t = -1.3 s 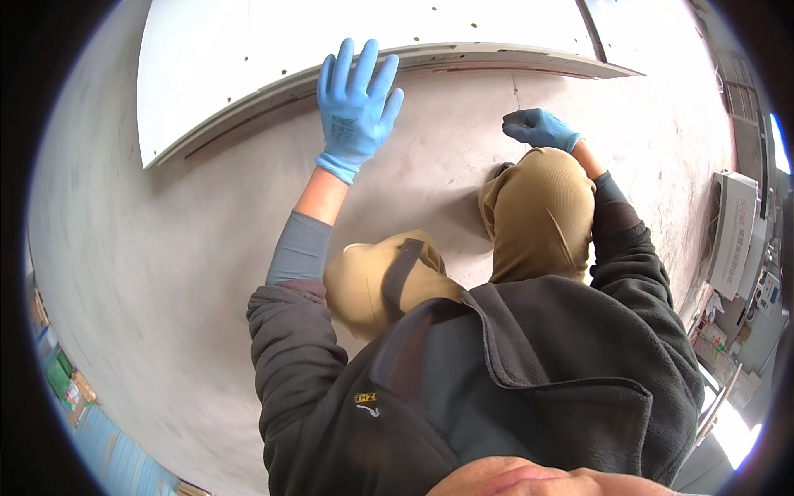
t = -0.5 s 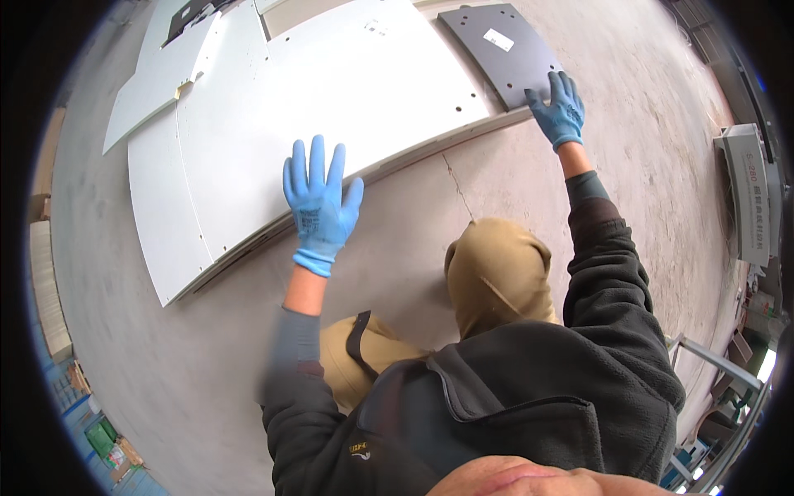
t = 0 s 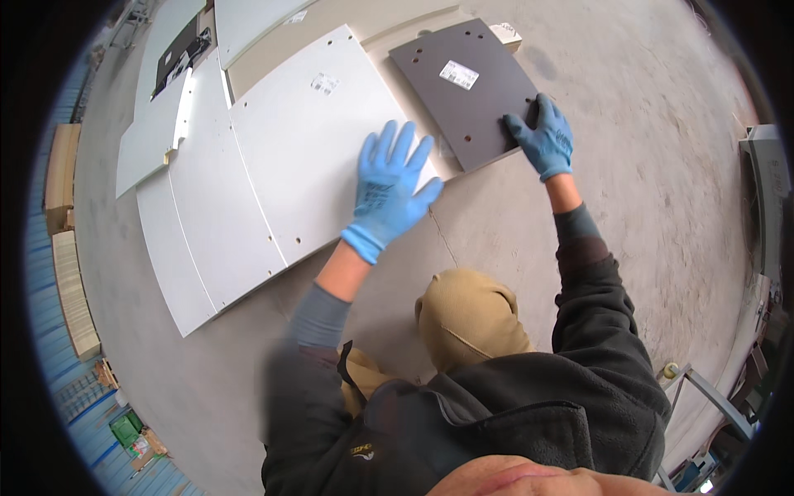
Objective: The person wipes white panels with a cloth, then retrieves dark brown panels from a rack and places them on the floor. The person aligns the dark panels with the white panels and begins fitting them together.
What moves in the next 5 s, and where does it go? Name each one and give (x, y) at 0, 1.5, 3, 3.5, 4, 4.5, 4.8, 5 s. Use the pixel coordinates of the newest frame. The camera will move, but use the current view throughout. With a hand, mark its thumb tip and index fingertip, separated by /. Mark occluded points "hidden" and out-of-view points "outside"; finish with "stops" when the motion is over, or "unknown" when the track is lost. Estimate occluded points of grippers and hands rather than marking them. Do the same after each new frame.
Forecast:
left hand: (435, 182)/(427, 140) (471, 171)/(471, 122) (470, 166)/(472, 120) (461, 169)/(468, 124) (472, 169)/(464, 117) (337, 360)/(339, 320) (350, 390)/(350, 357) (361, 399)/(357, 370)
right hand: (510, 116)/(538, 99) (544, 123)/(539, 118) (542, 130)/(541, 121) (544, 124)/(542, 121) (541, 117)/(560, 106) (423, 325)/(422, 304) (440, 356)/(443, 345) (472, 357)/(476, 347)

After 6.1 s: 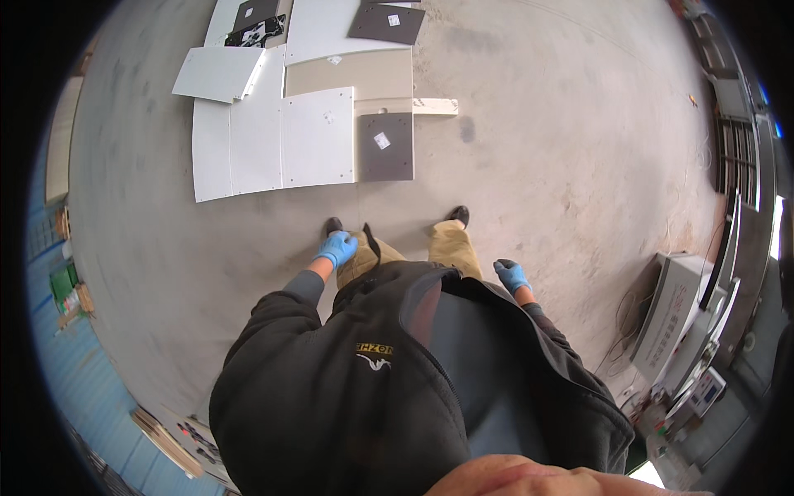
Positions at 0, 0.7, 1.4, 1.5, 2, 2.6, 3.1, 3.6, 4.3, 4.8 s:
larger dark brown panel with white label: (386, 24) (386, 24) (386, 24) (386, 24) (390, 24) (395, 65) (388, 81) stops
left hand: (354, 239)/(349, 242) (431, 171)/(429, 175) (480, 94)/(474, 95) (471, 82)/(464, 84) (418, 60)/(412, 58) (412, 77)/(406, 74) (406, 90)/(402, 88) (413, 84)/(412, 84) (411, 113)/(395, 107) (409, 111)/(395, 105)
right hand: (494, 262)/(497, 262) (520, 118)/(519, 118) (427, 34)/(432, 36) (420, 32)/(425, 36) (414, 21)/(411, 22) (391, 39)/(388, 44) (380, 58)/(379, 54) (414, 67)/(397, 64) (410, 57)/(398, 51) (411, 54)/(400, 52)

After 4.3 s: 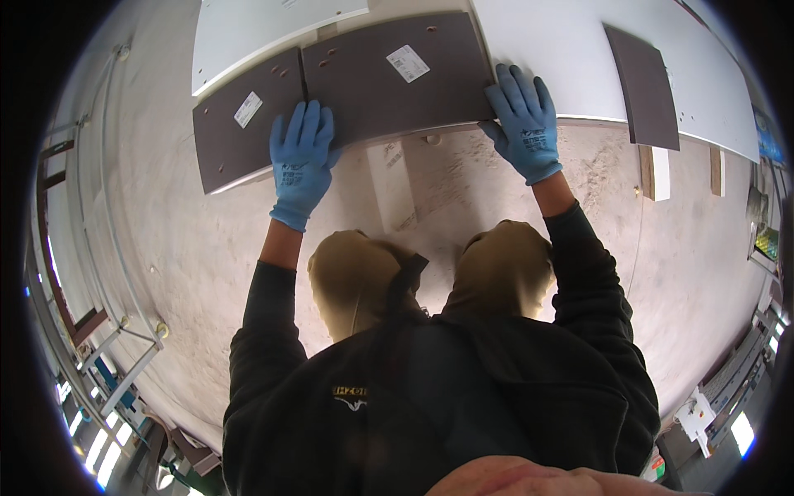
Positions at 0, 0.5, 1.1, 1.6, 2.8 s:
right hand: (484, 120)/(491, 88) (488, 120)/(487, 93) (496, 116)/(513, 79) (495, 114)/(511, 79) (498, 114)/(504, 85)

